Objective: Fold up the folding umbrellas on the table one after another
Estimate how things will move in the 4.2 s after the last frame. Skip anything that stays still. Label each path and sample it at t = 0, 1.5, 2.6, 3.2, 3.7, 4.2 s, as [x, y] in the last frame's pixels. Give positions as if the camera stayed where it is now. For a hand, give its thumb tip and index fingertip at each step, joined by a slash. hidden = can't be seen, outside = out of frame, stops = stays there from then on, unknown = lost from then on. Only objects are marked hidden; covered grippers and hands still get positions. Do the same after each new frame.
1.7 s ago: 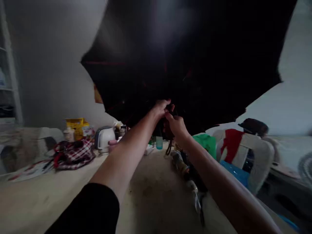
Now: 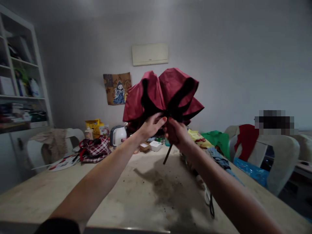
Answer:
burgundy folding umbrella with black lining: [163, 99] hidden [89, 164] stops
yellow, green and blue floral folding umbrella: [193, 169] [193, 169] [182, 141] [158, 144] [160, 142] [186, 124]
right hand: [169, 116]/[168, 120] [193, 163]/[194, 164] [187, 161]/[187, 158] [171, 169]/[170, 166] [167, 170]/[167, 168] [184, 140]/[185, 144]

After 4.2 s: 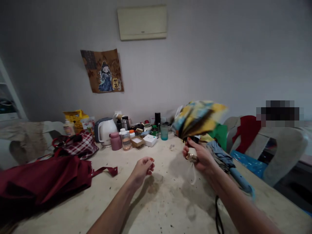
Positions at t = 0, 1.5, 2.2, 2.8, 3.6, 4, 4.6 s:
yellow, green and blue floral folding umbrella: [197, 122] [153, 112] [149, 121] [149, 106] [153, 72] [134, 64] [146, 52]
left hand: [155, 159]/[153, 162] [173, 131]/[169, 130] [166, 126]/[167, 131] [154, 110]/[158, 111] [163, 89]/[172, 87] [157, 86]/[161, 86] [169, 80]/[172, 80]
right hand: [187, 140]/[189, 145] [174, 136]/[174, 140] [165, 149]/[166, 151] [162, 156]/[161, 155] [186, 156]/[182, 153] [171, 157]/[169, 154] [189, 145]/[184, 142]

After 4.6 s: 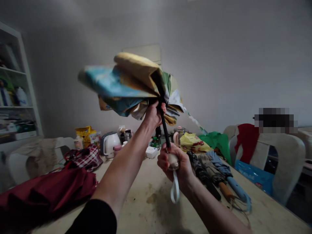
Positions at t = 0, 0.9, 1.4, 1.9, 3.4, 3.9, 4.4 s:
yellow, green and blue floral folding umbrella: [139, 88] [127, 50] [141, 97] [108, 64] hidden hidden [70, 195]
left hand: [159, 102]/[160, 102] [146, 91]/[148, 92] [153, 105]/[152, 105] [143, 98]/[142, 98] unknown
right hand: [168, 150]/[166, 148] [162, 149]/[157, 142] [162, 143]/[162, 138] [165, 175]/[158, 159] [183, 151]/[182, 148] [199, 168]/[198, 167] [197, 175]/[201, 177]

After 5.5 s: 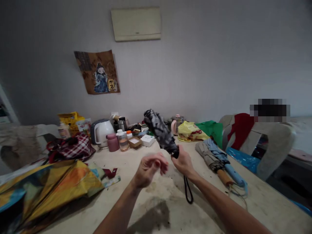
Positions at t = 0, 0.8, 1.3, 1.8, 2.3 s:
grey camouflage folding umbrella: [161, 132] [194, 126] [179, 130] [192, 121] [189, 129]
left hand: [157, 161]/[165, 162] [172, 161]/[171, 158] unknown
right hand: [172, 155]/[173, 149] [177, 155]/[178, 155] [170, 161]/[171, 160] [175, 156]/[178, 157] [181, 154]/[184, 156]

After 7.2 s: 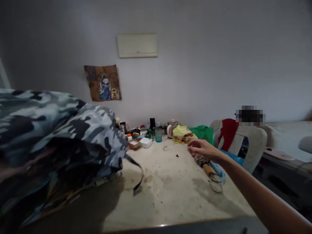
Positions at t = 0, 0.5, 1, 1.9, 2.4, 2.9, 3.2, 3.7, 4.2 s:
beige folding umbrella with wooden handle: [205, 164] [200, 157] [197, 151] [163, 134] [172, 130] [181, 126] [191, 122] [188, 120] [178, 121]
right hand: [190, 150]/[188, 148] [207, 170]/[209, 169] [197, 158]/[199, 161] [174, 155]/[174, 150] unknown

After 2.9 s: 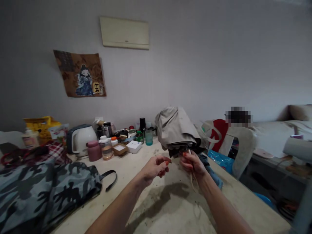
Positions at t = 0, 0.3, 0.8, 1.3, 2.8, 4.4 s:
beige folding umbrella with wooden handle: [176, 130] [189, 125] [186, 124] [175, 125] [174, 40] hidden
light blue folding umbrella: [211, 170] [211, 170] [211, 170] [211, 170] [211, 170] [199, 159]
left hand: [171, 163]/[170, 162] [174, 165]/[173, 160] [177, 152]/[175, 143] [182, 135]/[187, 144] [168, 94]/[169, 94] unknown
right hand: [179, 153]/[185, 156] [181, 151]/[186, 156] [180, 145]/[185, 148] [183, 151]/[186, 152] [174, 167]/[181, 170] [206, 170]/[214, 173]

